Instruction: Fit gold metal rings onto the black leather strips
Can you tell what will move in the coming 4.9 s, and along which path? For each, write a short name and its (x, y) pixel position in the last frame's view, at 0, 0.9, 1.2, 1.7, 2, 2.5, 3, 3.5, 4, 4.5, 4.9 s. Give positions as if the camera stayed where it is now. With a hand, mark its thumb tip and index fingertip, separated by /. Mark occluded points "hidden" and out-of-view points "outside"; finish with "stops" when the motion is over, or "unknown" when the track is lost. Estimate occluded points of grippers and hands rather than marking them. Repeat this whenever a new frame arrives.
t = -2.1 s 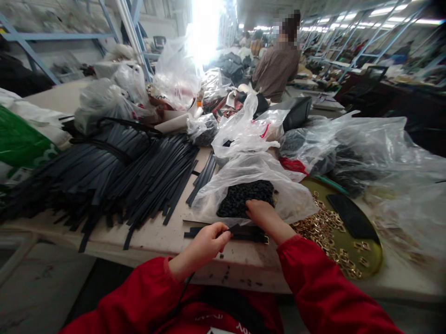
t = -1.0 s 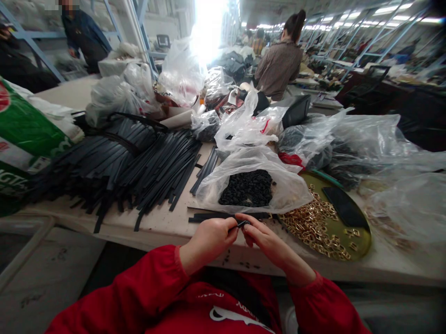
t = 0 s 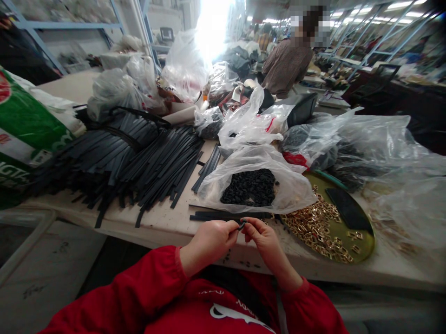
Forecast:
black leather strip: (220, 239) (218, 240) (217, 241) (219, 244) (217, 241) (220, 241) (219, 242) (219, 244) (220, 250) (222, 256) (224, 258)
small black leather loop: (243, 225) (242, 225) (242, 228) (240, 230) (234, 227) (235, 231) hidden hidden hidden hidden hidden
left hand: (236, 231)/(237, 234) (235, 230)/(238, 236) (234, 231)/(240, 235) (238, 232)/(240, 238) (233, 233)/(239, 223) (234, 236)/(237, 218) (236, 234)/(234, 227) (238, 239)/(232, 235) (233, 252)/(241, 246) (236, 259)/(247, 249) (239, 259)/(246, 249)
right hand: (245, 225)/(241, 221) (243, 229)/(245, 223) (245, 227)/(238, 221) (243, 231)/(236, 225) (244, 229)/(243, 230) (246, 229)/(243, 231) (242, 240)/(240, 234) (241, 244)/(243, 238) (243, 239)/(244, 243) (242, 252)/(241, 255) (248, 255)/(245, 257)

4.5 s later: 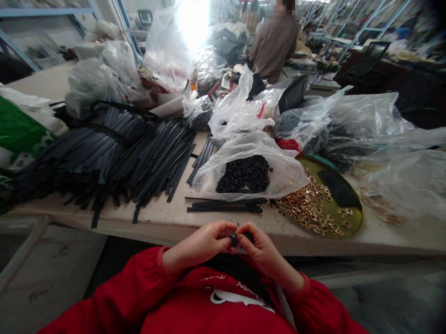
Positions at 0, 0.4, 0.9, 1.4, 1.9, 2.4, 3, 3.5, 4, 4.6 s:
black leather strip: (220, 242) (222, 244) (222, 246) (224, 242) (231, 220) (227, 208) (231, 207) stops
black leather strip: hidden hidden hidden hidden hidden hidden (208, 204) (183, 215) (206, 223) (208, 230)
left hand: (234, 243)/(243, 234) (236, 243)/(243, 233) (240, 245)/(235, 260) (239, 242)/(235, 254) (241, 222)/(235, 221) (180, 184)/(180, 187) (211, 212)/(215, 208) (188, 180)/(188, 174) (224, 201)/(229, 198) (228, 205)/(233, 204)
right hand: (239, 236)/(238, 239) (244, 238)/(242, 241) (249, 235)/(243, 238) (249, 236)/(241, 232) (255, 218)/(251, 214) (252, 215)/(262, 204) (225, 229)/(221, 217) (220, 259)/(217, 254) (246, 178)/(243, 180) (247, 181)/(243, 178)

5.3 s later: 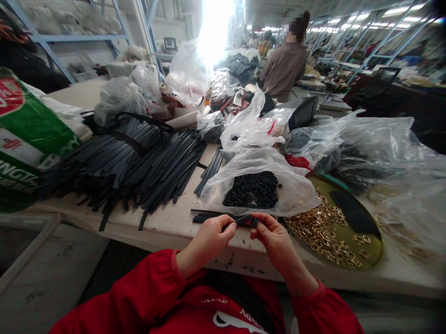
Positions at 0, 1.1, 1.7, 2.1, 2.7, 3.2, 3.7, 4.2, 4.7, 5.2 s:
black leather strip: (216, 240) (234, 237) (232, 234) (233, 232) (214, 230) (224, 238) (225, 242) (224, 244) (224, 249) (224, 250)
small black leather loop: (254, 223) (247, 232) hidden hidden hidden hidden hidden hidden hidden hidden
gold metal ring: hidden hidden (311, 214) (262, 231) (248, 226) (256, 222) (244, 229) (241, 234) (239, 241) (240, 245)
left hand: (236, 225)/(235, 235) (249, 231)/(250, 226) (250, 227)/(246, 238) (258, 229)/(255, 230) (237, 225)/(234, 233) (242, 228)/(245, 234) (248, 236)/(247, 230) (245, 237)/(241, 242) (244, 246)/(239, 248) (244, 251)/(237, 252)
right hand: (254, 222)/(252, 216) (249, 233)/(245, 233) (309, 212)/(308, 216) (269, 231)/(262, 235) (253, 225)/(249, 222) (262, 219)/(255, 213) (248, 230)/(246, 226) (253, 229)/(249, 236) (244, 242)/(243, 242) (245, 244)/(244, 249)

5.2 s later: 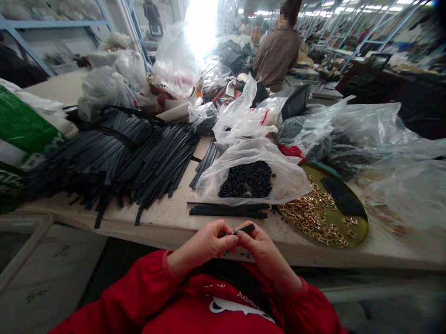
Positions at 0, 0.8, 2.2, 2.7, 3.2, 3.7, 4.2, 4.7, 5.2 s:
black leather strip: (220, 238) (223, 219) (214, 219) (213, 218) (212, 220) (214, 223) (219, 229) stops
gold metal ring: (234, 233) (235, 215) hidden hidden hidden hidden hidden (234, 218) (238, 221)
small black leather loop: hidden hidden (244, 205) (242, 198) (238, 206) (239, 213) (238, 218) hidden hidden
left hand: (238, 238)/(232, 240) (234, 216)/(236, 212) (233, 208)/(233, 214) (231, 206)/(232, 212) (230, 211)/(228, 217) (234, 215)/(235, 222) (239, 218)/(240, 226) (233, 217)/(233, 213) (236, 222)/(234, 221)
right hand: (239, 231)/(238, 236) (240, 216)/(238, 218) (245, 204)/(245, 207) (246, 199)/(246, 195) (242, 206)/(243, 206) (243, 212)/(240, 206) (242, 217)/(240, 215) (248, 217)/(237, 214) (246, 220)/(237, 216)

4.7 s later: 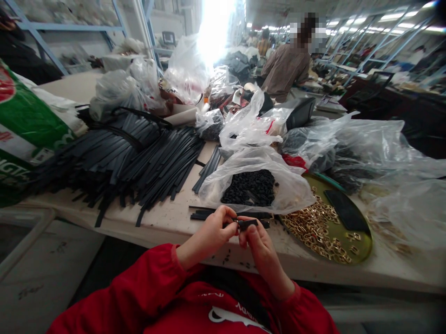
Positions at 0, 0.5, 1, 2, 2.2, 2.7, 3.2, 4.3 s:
black leather strip: (220, 232) (223, 233) (221, 235) (224, 248) (225, 249) (223, 243) (223, 249) (226, 229)
gold metal ring: (238, 225) (241, 229) (243, 231) (243, 240) (244, 242) hidden hidden hidden
left hand: (237, 225)/(236, 220) (240, 230)/(237, 229) (241, 234)/(237, 232) (242, 246)/(241, 243) (243, 247)/(241, 244) (235, 244)/(240, 241) (240, 249)/(239, 258) (181, 177)/(179, 176)
right hand: (253, 225)/(241, 222) (250, 229)/(241, 224) (244, 228)/(249, 235) (244, 241)/(247, 240) (244, 240)/(247, 240) (240, 242)/(241, 242) (244, 243)/(238, 240) (247, 229)/(255, 215)

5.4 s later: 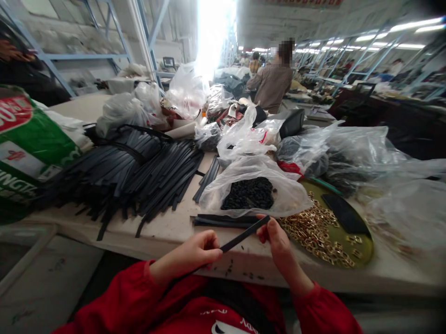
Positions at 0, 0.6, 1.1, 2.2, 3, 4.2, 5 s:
black leather strip: (220, 251) (219, 254) (218, 243) (211, 219) (211, 236) (226, 240) (238, 241)
small black leather loop: hidden hidden hidden (246, 204) (236, 221) (244, 232) hidden
left hand: (223, 251)/(216, 249) (242, 238)/(244, 240) (236, 222)/(240, 222) (229, 209)/(235, 212) (231, 224)/(232, 232) (243, 237)/(243, 238) (255, 235)/(252, 242)
right hand: (265, 224)/(258, 219) (254, 216)/(248, 220) (252, 189)/(255, 184) (248, 204)/(248, 202) (239, 221)/(236, 216) (242, 233)/(243, 232) (297, 211)/(296, 209)

